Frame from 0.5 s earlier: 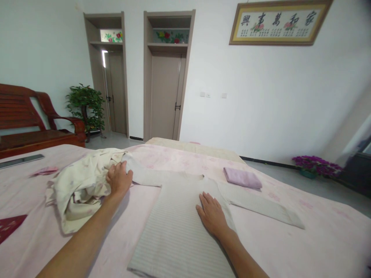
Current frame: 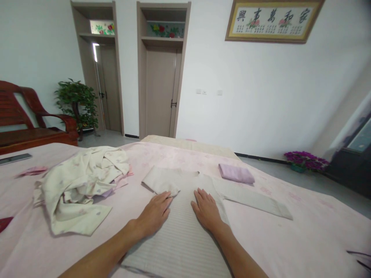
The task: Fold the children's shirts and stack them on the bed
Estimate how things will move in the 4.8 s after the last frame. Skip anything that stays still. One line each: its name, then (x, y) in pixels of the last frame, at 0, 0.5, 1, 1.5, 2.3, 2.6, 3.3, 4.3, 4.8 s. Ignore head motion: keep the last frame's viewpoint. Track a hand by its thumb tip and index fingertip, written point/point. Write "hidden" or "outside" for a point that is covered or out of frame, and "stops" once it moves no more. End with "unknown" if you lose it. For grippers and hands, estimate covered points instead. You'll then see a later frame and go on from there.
light gray ribbed long-sleeve shirt: (181, 212) (182, 214) (182, 213) (181, 213) (180, 216) (181, 215) (181, 218) (198, 215) (196, 210)
left hand: (168, 210)/(173, 200) (167, 209)/(173, 197) (167, 209)/(172, 198) (166, 208)/(172, 193) (165, 213)/(174, 197) (153, 210)/(159, 201) (133, 238)/(136, 231) (175, 184)/(176, 187) (175, 179)/(177, 170)
right hand: (194, 203)/(195, 192) (194, 203)/(195, 192) (195, 203)/(193, 195) (193, 206)/(187, 202) (177, 187)/(173, 191) (179, 182)/(180, 185) (195, 171)/(194, 168) (197, 194)/(192, 193) (184, 239)/(175, 234)

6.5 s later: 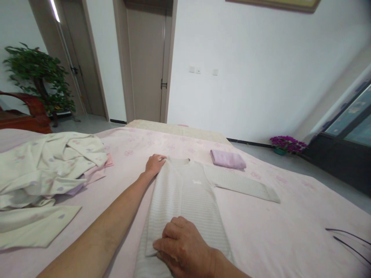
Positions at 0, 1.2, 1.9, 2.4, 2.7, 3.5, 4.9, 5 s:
left hand: (164, 160)/(165, 158) (180, 181)/(176, 169) (180, 180)/(176, 169) (180, 180)/(177, 169) (180, 180)/(177, 169) (180, 192)/(174, 178) outside/(213, 277) outside
right hand: (160, 256)/(163, 255) (159, 275)/(161, 268) (147, 262)/(155, 254) (147, 264)/(149, 257) outside/(135, 250) outside (235, 185)/(234, 181) (235, 184)/(234, 181)

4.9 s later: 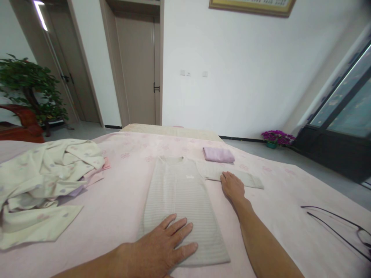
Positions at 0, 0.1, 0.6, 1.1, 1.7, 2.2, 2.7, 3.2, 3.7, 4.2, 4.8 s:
light gray ribbed long-sleeve shirt: (179, 198) (178, 198) (177, 197) (179, 198) (179, 199) (177, 201) (170, 204) (168, 202) (171, 197) stops
left hand: outside/(199, 247) outside/(199, 248) (180, 246)/(193, 235) (166, 188)/(170, 182) (153, 182)/(155, 177) (145, 176)/(146, 171) (133, 165)/(133, 161) (154, 182)/(157, 175) (176, 229)/(190, 227) (183, 239)/(190, 240) (186, 251)/(190, 247)
right hand: (223, 176)/(223, 173) (223, 175)/(223, 173) (254, 180)/(260, 181) (227, 164)/(226, 165) (204, 192)/(204, 181) (207, 212)/(204, 195) (177, 209)/(176, 199) (189, 183)/(186, 176) (184, 160)/(185, 167) (188, 163)/(188, 161) (187, 162)/(185, 161)

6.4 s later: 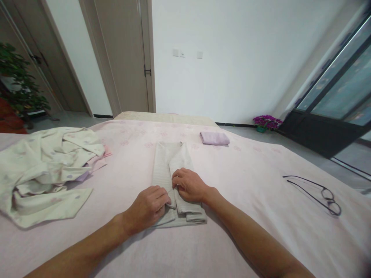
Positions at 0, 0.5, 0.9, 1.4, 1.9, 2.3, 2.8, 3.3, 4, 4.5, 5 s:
left hand: (162, 201)/(168, 205) (166, 209)/(171, 209) (173, 212)/(178, 211) (173, 210)/(177, 211) (174, 192)/(178, 192) (178, 196)/(181, 181) (176, 201)/(183, 186) (176, 201)/(183, 186) (176, 202)/(183, 185) (160, 167)/(162, 157) (156, 148)/(156, 141)
right hand: (182, 188)/(174, 188) (179, 184)/(174, 183) (181, 161)/(177, 159) (177, 151)/(177, 153) (176, 160)/(177, 150) (176, 169)/(177, 158) (179, 178)/(179, 166) (180, 161)/(183, 151) (180, 150)/(182, 144) (185, 148)/(183, 143) (188, 148)/(183, 144)

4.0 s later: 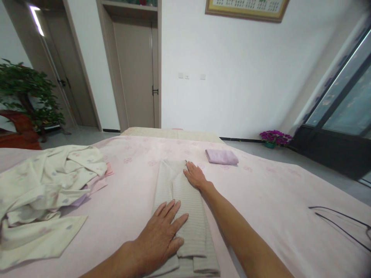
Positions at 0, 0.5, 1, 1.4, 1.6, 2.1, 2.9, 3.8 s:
left hand: (179, 241)/(188, 217) (162, 193)/(165, 180) (159, 167)/(159, 160) (161, 166)/(164, 161) (163, 165)/(164, 161) (161, 163)/(160, 157) (185, 191)/(183, 178) (177, 200)/(177, 189)
right hand: (185, 170)/(187, 163) (190, 168)/(187, 162) (193, 168)/(187, 163) (194, 168)/(188, 163) (191, 167)/(188, 163) (188, 167)/(190, 160) (187, 168)/(190, 160) (182, 198)/(180, 183)

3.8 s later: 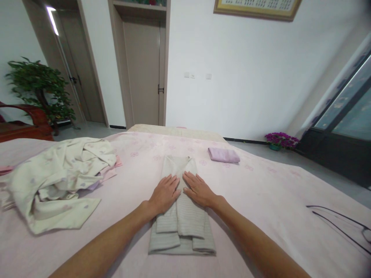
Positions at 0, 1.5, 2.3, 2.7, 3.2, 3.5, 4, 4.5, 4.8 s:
light gray ribbed long-sleeve shirt: (180, 198) (181, 199) (180, 204) (178, 190) (179, 189) (178, 189) (179, 189) (179, 189) (179, 183)
left hand: (180, 191)/(181, 181) (155, 217)/(163, 218) (157, 220)/(160, 221) (160, 193)/(156, 200) (160, 186)/(155, 195) (158, 187)/(156, 187) (154, 202)/(165, 189) (153, 219)/(165, 187) (161, 202)/(166, 187)
right hand: (185, 189)/(183, 176) (208, 217)/(197, 210) (204, 223)/(194, 220) (196, 192)/(193, 193) (200, 187)/(199, 181) (200, 189)/(200, 181) (205, 198)/(195, 187) (201, 202)/(195, 186) (202, 195)/(194, 186)

